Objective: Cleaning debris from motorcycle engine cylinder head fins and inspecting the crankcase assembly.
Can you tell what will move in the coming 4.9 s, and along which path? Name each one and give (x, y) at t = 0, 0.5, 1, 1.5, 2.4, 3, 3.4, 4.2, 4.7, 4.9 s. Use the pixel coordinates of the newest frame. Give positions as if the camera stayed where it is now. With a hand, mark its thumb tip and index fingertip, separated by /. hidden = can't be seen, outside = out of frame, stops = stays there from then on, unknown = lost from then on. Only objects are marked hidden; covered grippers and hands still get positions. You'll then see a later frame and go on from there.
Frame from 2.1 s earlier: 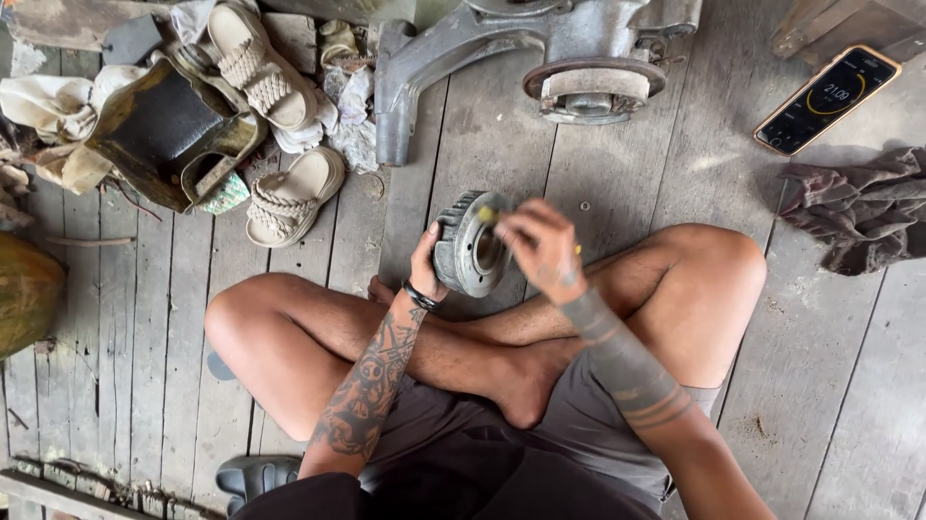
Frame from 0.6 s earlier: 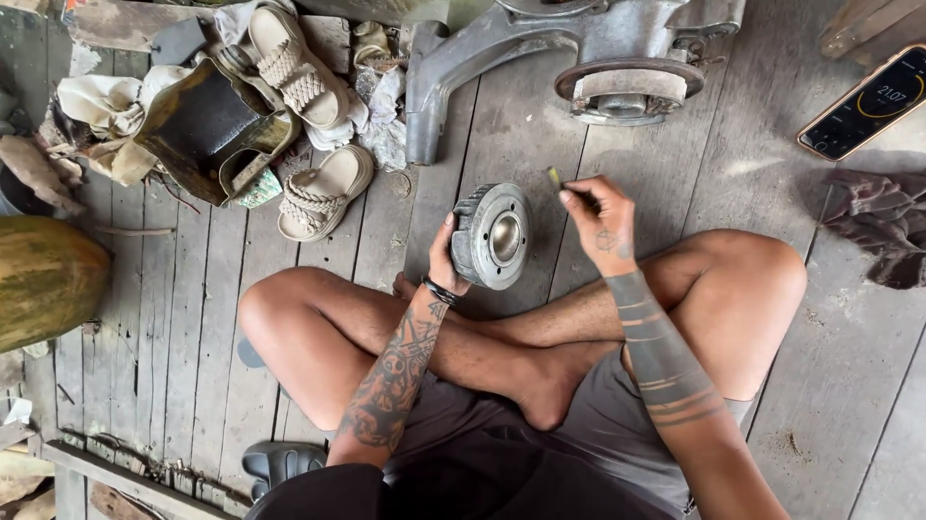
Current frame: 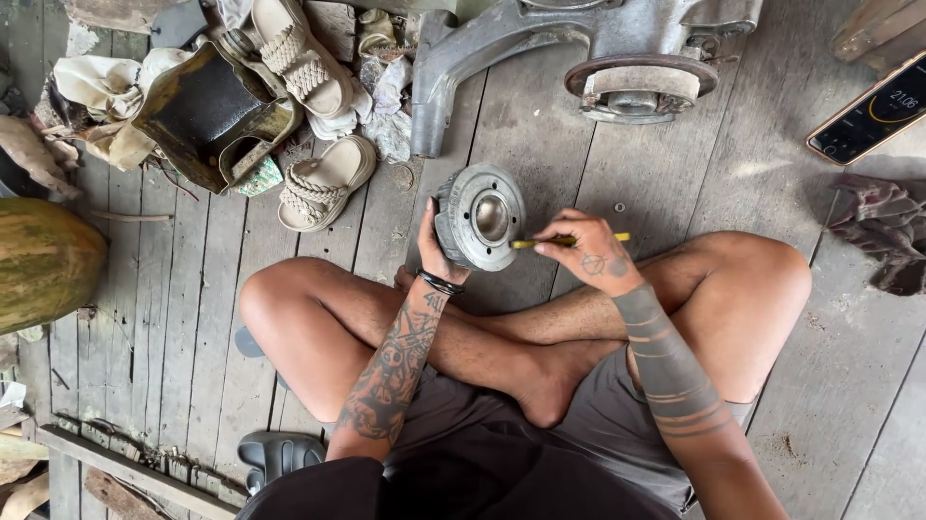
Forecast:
finned metal cylinder head: (480, 218) (495, 227) (492, 224) (503, 233) (500, 234) (503, 237) (501, 234) (502, 241) stops
yellow-handled small brush: (567, 241) (534, 264) (529, 271) (547, 252) (549, 249) (561, 219) (560, 230) (543, 251) (556, 221) (544, 245)
left hand: (429, 197)/(460, 194) (460, 205)/(483, 203) (455, 201)/(477, 192) (481, 218)/(495, 196) (472, 221)/(489, 205) (479, 216)/(497, 211) (477, 211)/(493, 209) (475, 211)/(496, 213) stops
right hand: (539, 250)/(540, 245) (515, 253)/(512, 254) (509, 267)/(513, 266) (532, 233)/(532, 241) (525, 244)/(524, 250) (540, 219)/(540, 224) (532, 223)/(534, 227) (506, 247)/(511, 244) (530, 212)/(529, 208) (510, 243)/(514, 237)

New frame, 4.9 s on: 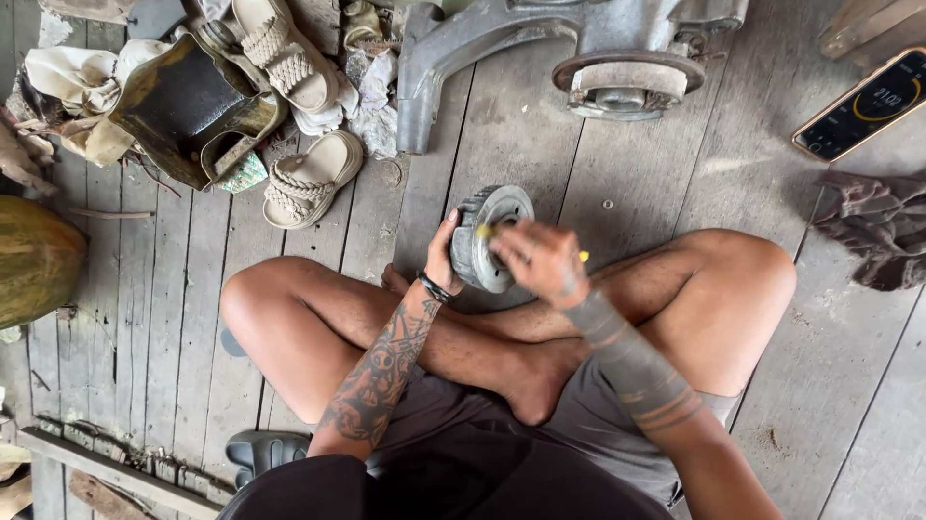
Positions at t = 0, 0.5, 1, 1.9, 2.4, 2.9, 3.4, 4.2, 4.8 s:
finned metal cylinder head: (488, 240) (484, 228) (492, 212) (478, 204) (491, 203) (490, 214) (509, 219) stops
yellow-handled small brush: (530, 243) (574, 196) (569, 185) (544, 237) (556, 229) (556, 221) (569, 200) (585, 191) (590, 192)
left hand: (456, 203)/(482, 207) (464, 216)/(469, 191) (513, 246)/(467, 174) (508, 236)/(431, 167) (526, 242)/(455, 171) (510, 232)/(459, 167) (505, 233)/(497, 203) (510, 232)/(499, 191) (506, 231)/(503, 194)
right hand: (496, 241)/(500, 235) (546, 181)/(549, 183) (552, 181)/(554, 183) (508, 238)/(518, 214) (527, 226)/(529, 205) (529, 220)/(526, 205) (545, 195)/(539, 181) (555, 185)/(559, 182) (555, 186)/(554, 190)

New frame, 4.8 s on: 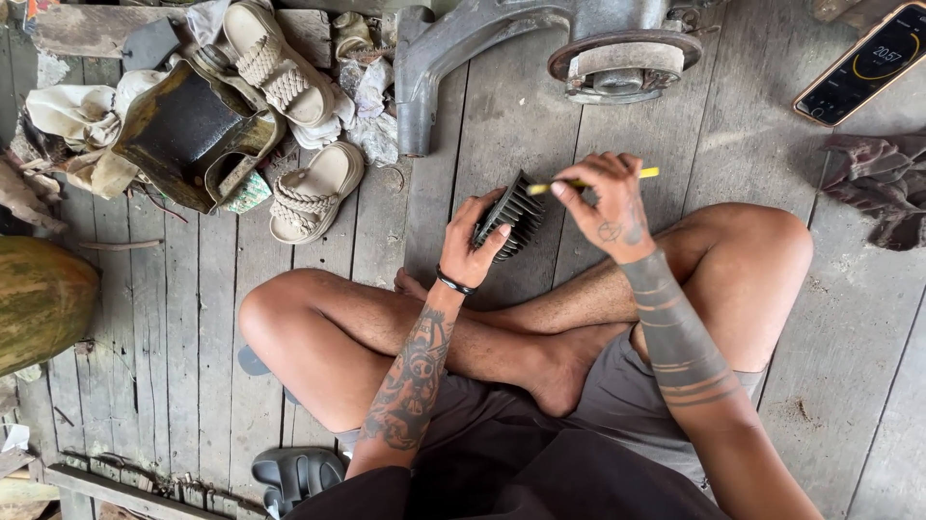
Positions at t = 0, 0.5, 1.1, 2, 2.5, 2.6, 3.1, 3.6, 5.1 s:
yellow-handled small brush: (590, 181) (580, 185) (574, 183) (581, 179) (575, 185) (584, 178) (571, 193) (591, 179) (575, 193)
left hand: (509, 227)/(504, 190) (506, 225)/(505, 193) (508, 228)/(506, 196) (506, 229)/(509, 198) (508, 232)/(508, 204) stops
right hand: (555, 178)/(554, 181) (552, 181)/(554, 175) (549, 179)/(554, 180) (541, 175)/(544, 180) (535, 185)/(540, 191) (544, 179)/(550, 185) (527, 204)/(537, 205) (547, 186)/(559, 190) (530, 203)/(541, 204)

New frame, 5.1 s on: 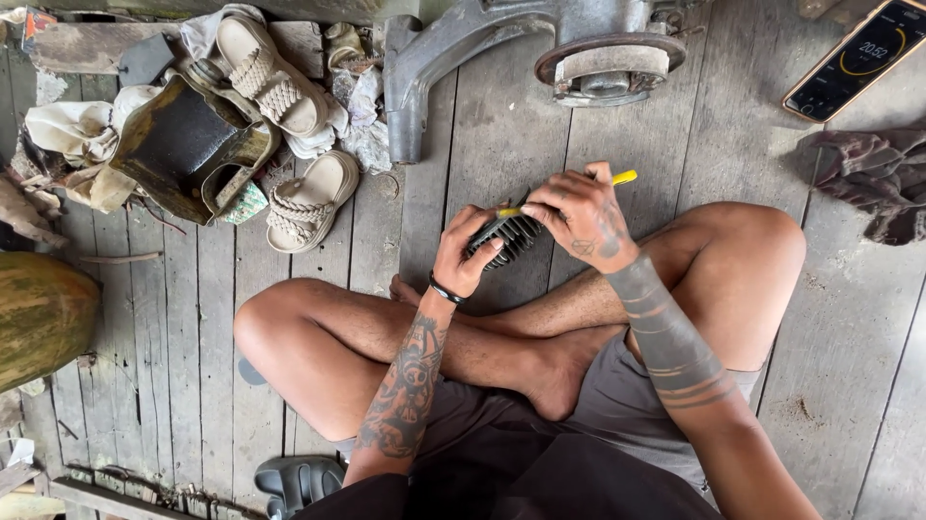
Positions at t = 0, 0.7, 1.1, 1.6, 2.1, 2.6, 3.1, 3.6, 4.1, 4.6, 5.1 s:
yellow-handled small brush: (566, 195) (559, 198) (565, 194) (558, 201) (558, 199) (564, 188) (558, 185) (552, 187) (550, 187) (547, 187) (541, 188)
left hand: (502, 241)/(506, 210) (500, 242)/(502, 210) (500, 244)/(498, 203) (507, 239)/(496, 205) (506, 241)/(498, 211) (502, 237)/(495, 208) (496, 234)/(495, 209) (490, 234)/(492, 208) (480, 228)/(487, 205) (475, 225)/(483, 201) (473, 224)/(483, 204)
right hand: (521, 207)/(533, 208) (524, 197)/(532, 206) (538, 188)/(541, 199) (532, 194)/(534, 203) (532, 193)/(535, 203) (536, 184)/(540, 187) (533, 184)/(534, 185) (528, 188)/(531, 187) (523, 185)/(524, 188) (520, 182)/(520, 187) (513, 190)/(516, 191)

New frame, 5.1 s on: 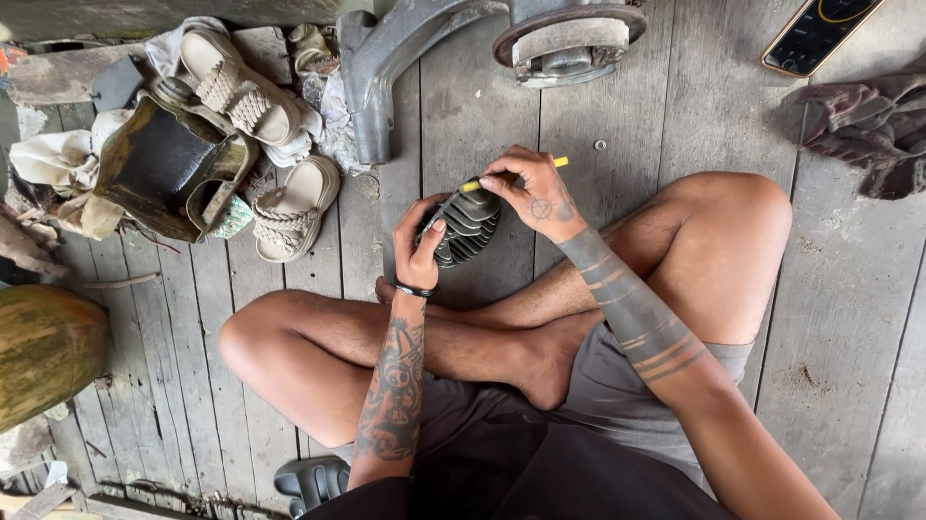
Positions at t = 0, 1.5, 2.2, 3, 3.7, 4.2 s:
finned metal cylinder head: (467, 225) (449, 207) (452, 178) (466, 204) stops
yellow-handled small brush: (512, 175) (538, 158) (526, 162) (520, 155) (508, 158) (544, 150)
left hand: (443, 221)/(452, 198) (415, 209)/(428, 187) (422, 178)/(441, 165) (444, 202)/(457, 188) (439, 199)/(454, 184) (430, 201)/(446, 186)
right hand: (483, 180)/(486, 180) (530, 158)/(531, 160) (516, 156)/(512, 163) (494, 161)/(496, 162) (476, 168)/(478, 170) (505, 157)/(514, 155)

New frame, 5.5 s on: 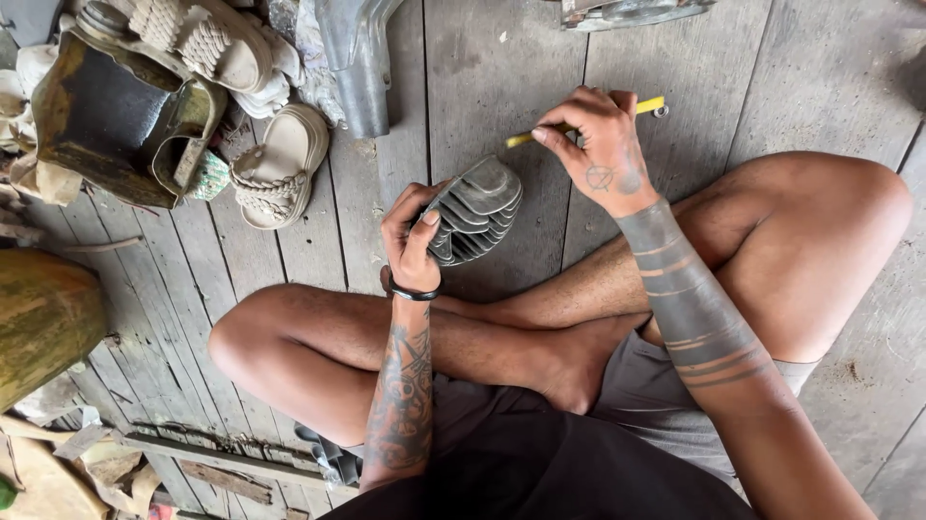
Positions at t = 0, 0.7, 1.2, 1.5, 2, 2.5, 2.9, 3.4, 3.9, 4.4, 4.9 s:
finned metal cylinder head: (475, 211) (479, 218) (483, 228) (483, 225) (480, 229) (479, 224) (480, 226) (476, 226) (474, 225) (473, 221) (468, 212)
yellow-handled small brush: (582, 124) (558, 145) (548, 161) (552, 159) (544, 168) (572, 140) (553, 146) (545, 143) (536, 150) (556, 140) (552, 152)
left hand: (438, 209)/(456, 192) (445, 217)/(463, 191) (451, 226)/(466, 199) (451, 225)/(467, 197) (448, 227)/(464, 200) (446, 223)/(463, 196) (449, 228)/(464, 202) (439, 225)/(457, 201) (442, 221)/(461, 204) (435, 219)/(456, 203) (427, 212)/(446, 197)
right hand: (531, 131)/(539, 134) (511, 144)/(511, 154) (500, 170)/(500, 176) (502, 167)/(503, 172) (496, 169)/(494, 177) (529, 142)/(536, 148) (506, 158)/(513, 161) (503, 150)/(507, 153) (497, 155)/(500, 156) (513, 146)/(519, 145) (514, 164)/(518, 166)

